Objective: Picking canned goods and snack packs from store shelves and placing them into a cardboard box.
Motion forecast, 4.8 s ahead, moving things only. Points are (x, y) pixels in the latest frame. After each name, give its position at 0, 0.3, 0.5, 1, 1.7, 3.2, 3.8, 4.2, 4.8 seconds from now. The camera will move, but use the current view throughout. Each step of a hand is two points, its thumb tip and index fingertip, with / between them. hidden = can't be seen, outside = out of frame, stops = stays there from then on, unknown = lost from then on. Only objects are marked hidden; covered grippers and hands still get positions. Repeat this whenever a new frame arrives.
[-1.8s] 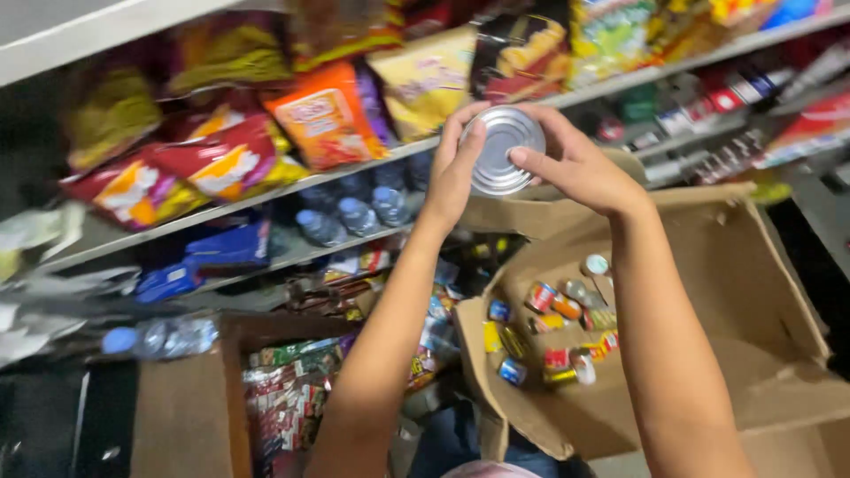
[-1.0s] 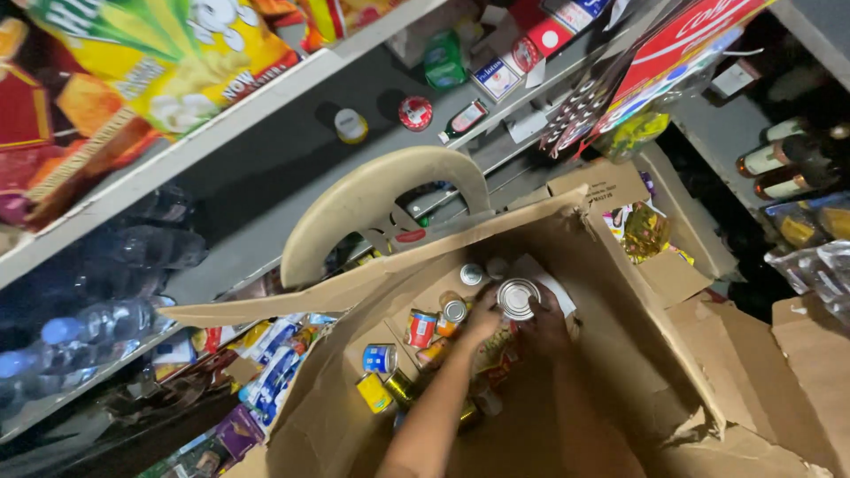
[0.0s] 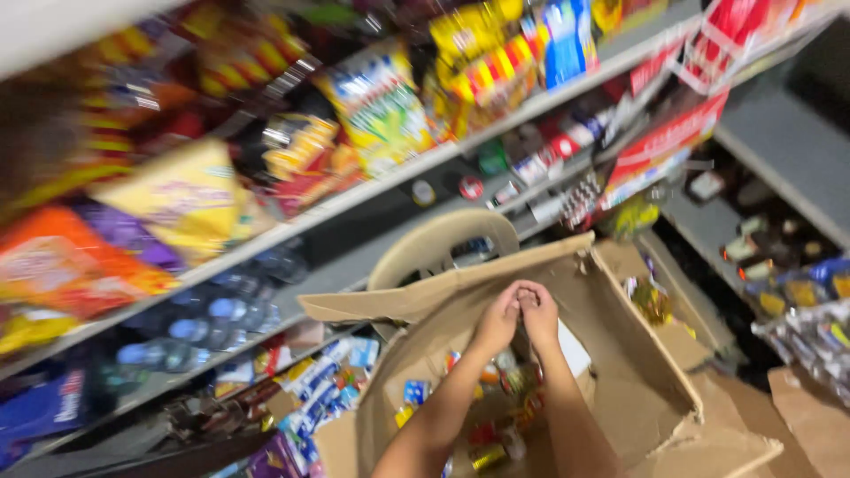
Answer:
short green-label can: outside outside outside outside outside (482, 238) (566, 337) (574, 340) (576, 351)
left hand: (514, 304)/(519, 283) (430, 269)/(441, 235) (218, 269)/(204, 214) unknown
right hand: (521, 292)/(517, 284) (449, 247)/(453, 231) (261, 224)/(267, 199) outside outside (502, 249)/(501, 200) (564, 348)/(560, 341) (567, 350)/(565, 342) (552, 316)/(547, 309)

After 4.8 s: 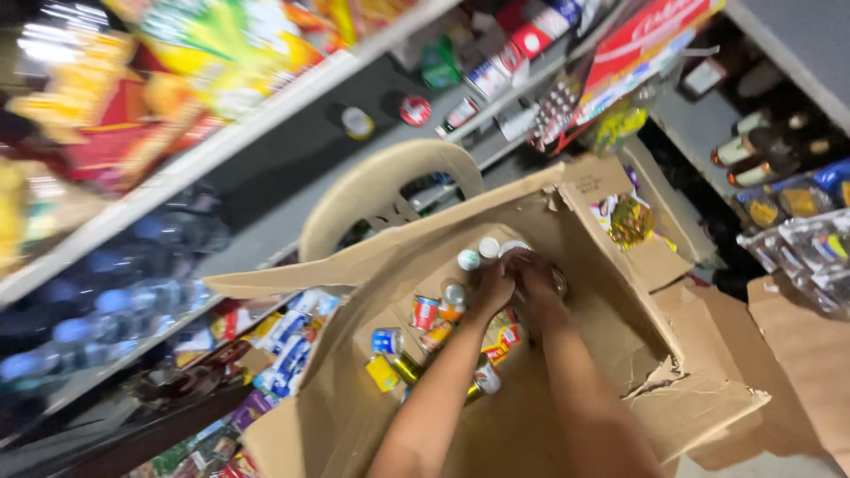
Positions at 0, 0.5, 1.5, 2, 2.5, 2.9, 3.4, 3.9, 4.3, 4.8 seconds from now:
short green-label can: outside outside hidden hidden hidden hidden (88, 228) (504, 287) (557, 332) (555, 338)
left hand: (511, 272)/(517, 250) (379, 243)/(376, 197) unknown
right hand: (516, 260)/(511, 252) (390, 228)/(380, 204) unknown

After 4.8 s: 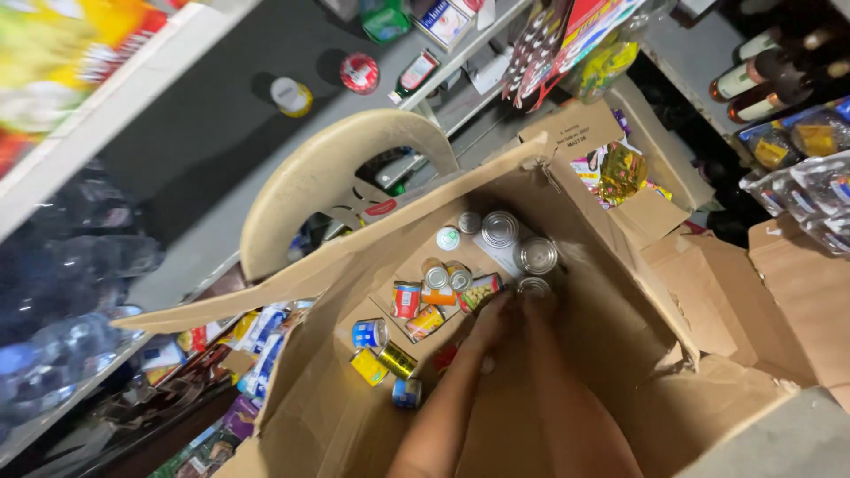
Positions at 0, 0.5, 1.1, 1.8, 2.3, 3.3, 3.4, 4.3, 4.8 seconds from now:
left hand: (513, 311)/(516, 289) (452, 279)/(456, 248) unknown
right hand: (520, 286)/(528, 280) (470, 230)/(468, 219) unknown

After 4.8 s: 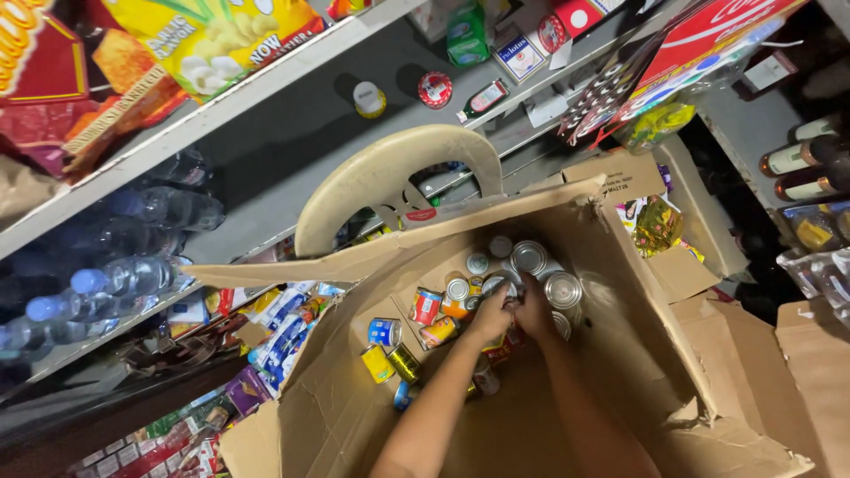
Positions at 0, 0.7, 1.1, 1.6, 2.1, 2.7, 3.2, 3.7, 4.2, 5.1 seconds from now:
red can with white back panel: hidden hidden hidden hidden hidden hidden hidden hidden (401, 353) (464, 346)
left hand: (513, 303)/(511, 280) (437, 283)/(442, 253) outside unknown
right hand: (512, 299)/(518, 268) (439, 273)/(438, 251) outside unknown

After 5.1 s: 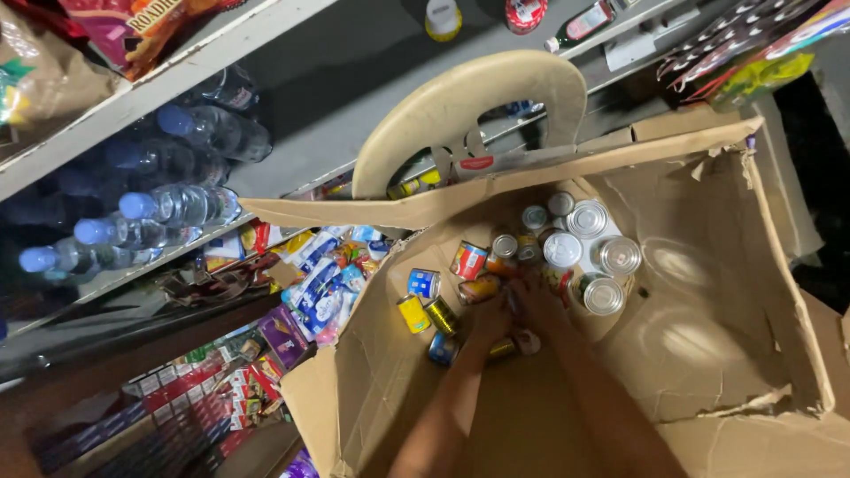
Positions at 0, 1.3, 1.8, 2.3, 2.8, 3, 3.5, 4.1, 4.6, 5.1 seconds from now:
red and yellow pull-tab can: hidden hidden hidden hidden hidden hidden hidden hidden (530, 331) (499, 338)
left hand: (514, 308)/(511, 296) outside unknown
right hand: (515, 307)/(516, 283) outside unknown

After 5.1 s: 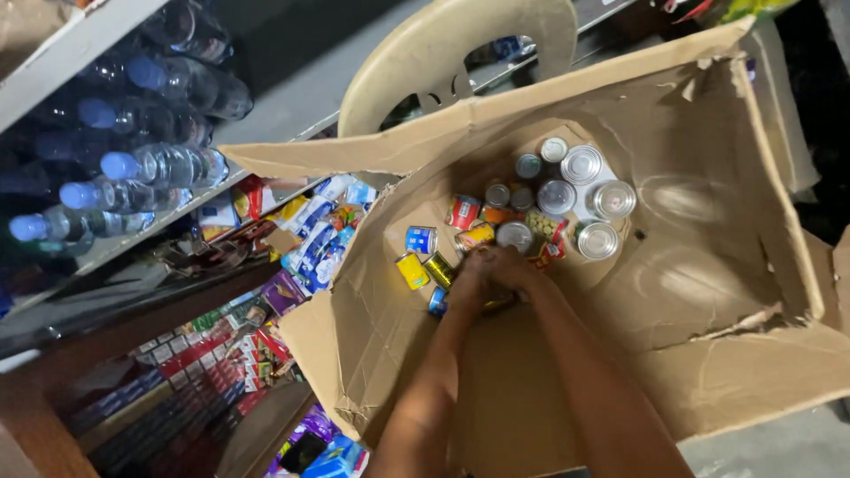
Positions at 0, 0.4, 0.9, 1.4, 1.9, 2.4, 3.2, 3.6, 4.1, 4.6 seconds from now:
red and yellow pull-tab can: (498, 281) (512, 280) hidden hidden hidden hidden hidden hidden (516, 287) (516, 287)
left hand: (485, 263)/(484, 256) (498, 280)/(493, 262) (462, 247)/(468, 233) outside unknown
right hand: (488, 268)/(484, 263) (502, 277)/(494, 266) (472, 241)/(472, 229) (44, 275)/(39, 247) unknown

